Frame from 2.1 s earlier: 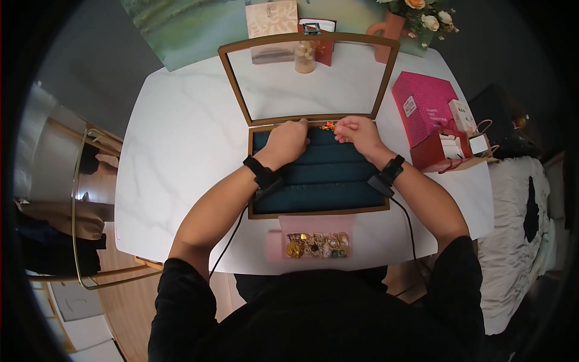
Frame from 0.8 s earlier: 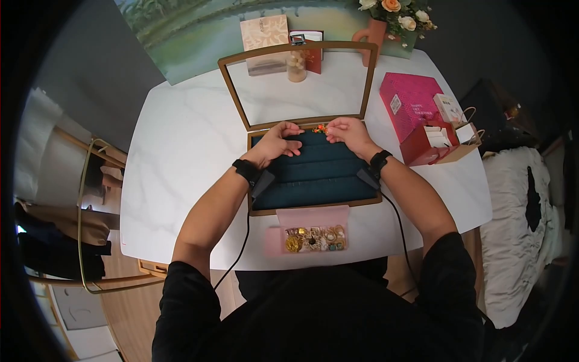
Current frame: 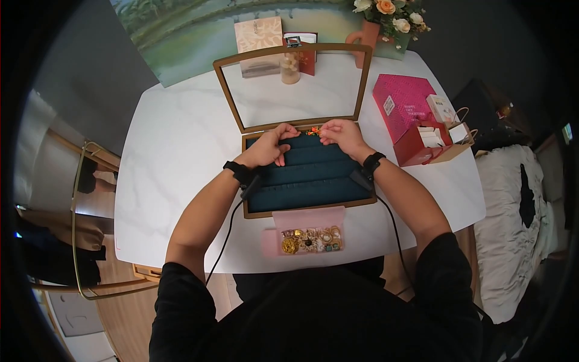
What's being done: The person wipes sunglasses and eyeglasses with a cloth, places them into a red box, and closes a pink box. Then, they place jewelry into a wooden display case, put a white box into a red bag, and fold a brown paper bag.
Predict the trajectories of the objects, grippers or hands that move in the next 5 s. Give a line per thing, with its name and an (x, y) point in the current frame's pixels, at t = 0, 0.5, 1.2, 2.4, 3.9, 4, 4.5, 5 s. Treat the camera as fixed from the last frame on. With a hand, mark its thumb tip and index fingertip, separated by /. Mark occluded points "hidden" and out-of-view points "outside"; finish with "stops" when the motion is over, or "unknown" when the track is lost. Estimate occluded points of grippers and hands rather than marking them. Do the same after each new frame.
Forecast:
orange floral brooch: (314, 131) (300, 133) (301, 134) (300, 136) (301, 119) (302, 118) (305, 132) (313, 140)
right hand: (321, 132)/(319, 132) (308, 131)/(307, 131) (310, 134)/(309, 131) (309, 137)/(311, 133) (300, 124)/(298, 125) (301, 124)/(299, 123) (304, 132)/(305, 129) (317, 139)/(319, 134)

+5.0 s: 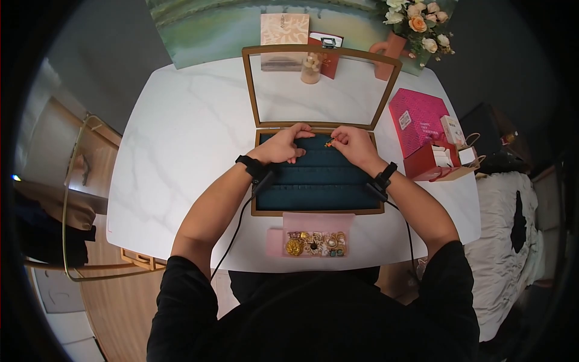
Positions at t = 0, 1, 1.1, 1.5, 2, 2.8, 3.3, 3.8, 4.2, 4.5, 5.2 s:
orange floral brooch: (328, 144) (332, 145) (329, 144) (318, 139) stops
left hand: (301, 151)/(309, 132) (296, 148)/(311, 131) (296, 145)/(311, 131) (296, 132)/(309, 131) (295, 133)/(309, 131) (296, 135)/(309, 132) (305, 138)/(308, 134) stops
right hand: (333, 143)/(334, 138) (338, 142)/(338, 139) (335, 142)/(336, 139) (323, 136)/(327, 134) (323, 136)/(327, 133) (320, 138)/(323, 137) (319, 139)/(322, 137) (320, 137)/(323, 137) stops

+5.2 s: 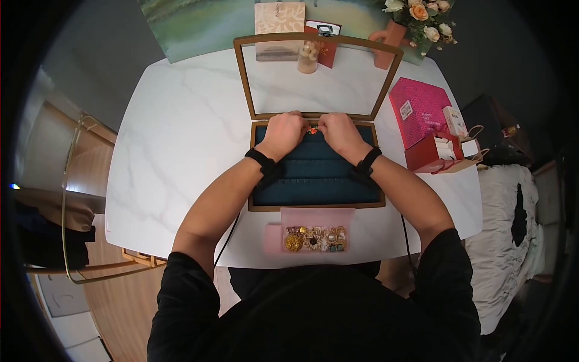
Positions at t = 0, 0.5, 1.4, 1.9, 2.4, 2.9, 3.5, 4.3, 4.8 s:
pink plastic jewelry box: (314, 233) (314, 233) (314, 233) (314, 235) (313, 234) (306, 237) (296, 237) (242, 231) (220, 213)
wooden display case with glass lid: (315, 159) (315, 159) (315, 159) (315, 159) (315, 159) (315, 159) (315, 159) (316, 159) (321, 170)
left hand: (303, 128)/(304, 127) (300, 133)/(302, 128) (289, 223)/(288, 200) (284, 220)/(282, 218) (284, 222)/(279, 223) (276, 218)/(274, 222) (267, 217)/(267, 221) (212, 211)/(213, 217) (189, 197)/(190, 203)
right hand: (322, 126)/(322, 127) (328, 129)/(328, 126) (370, 194)/(369, 186) (356, 193)/(355, 189) (355, 198)/(355, 194) (354, 199)/(354, 195) (351, 201)/(351, 197) (338, 212)/(336, 203) (347, 221)/(345, 213)

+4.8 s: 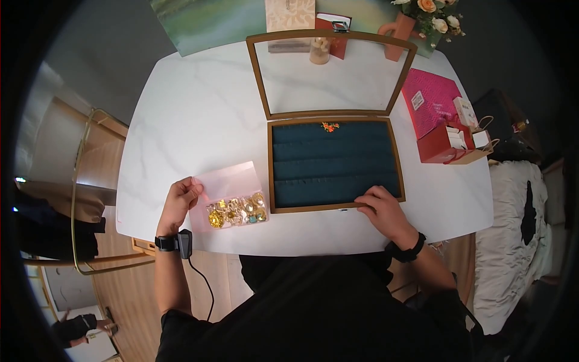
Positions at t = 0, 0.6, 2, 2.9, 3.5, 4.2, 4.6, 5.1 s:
gold flower brooch: (217, 218) (217, 218) (217, 218) (209, 205) (206, 203) (210, 203) (209, 205) (285, 209)
wooden display case with glass lid: (334, 158) (340, 198) stops
left hand: (201, 184)/(203, 191) (210, 178)/(209, 185) (210, 174)/(210, 179) (225, 209)/(216, 199) (220, 203)/(216, 196) (218, 205)/(219, 196) (216, 205)/(215, 198) (280, 208)/(281, 195)
right hand: (360, 209)/(358, 201) (366, 253)/(363, 245) (360, 255)/(354, 247) (335, 242)/(332, 230) (335, 242)/(333, 232) (334, 241)/(332, 229) (333, 241)/(331, 229) (339, 238)/(337, 228)

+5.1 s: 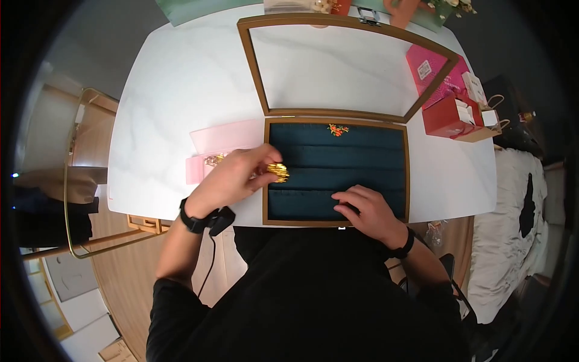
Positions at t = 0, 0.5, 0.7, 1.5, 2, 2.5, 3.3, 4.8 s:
gold flower brooch: (278, 172) (339, 150) (340, 150) (339, 156) (339, 156) (337, 155) (337, 152) (341, 151)
left hand: (273, 173)/(274, 159) (336, 151)/(341, 141) (336, 151)/(339, 141) (333, 165)/(336, 147) (307, 164)/(309, 149) (300, 181)/(299, 168) (304, 182)/(302, 168) (336, 162)/(339, 144)
right hand: (337, 208)/(336, 197) (350, 204)/(350, 192) (350, 205)/(349, 194) (348, 206)/(349, 196) (362, 189)/(362, 179) (342, 161)/(347, 150) (343, 154)/(345, 145) (355, 156)/(351, 146)

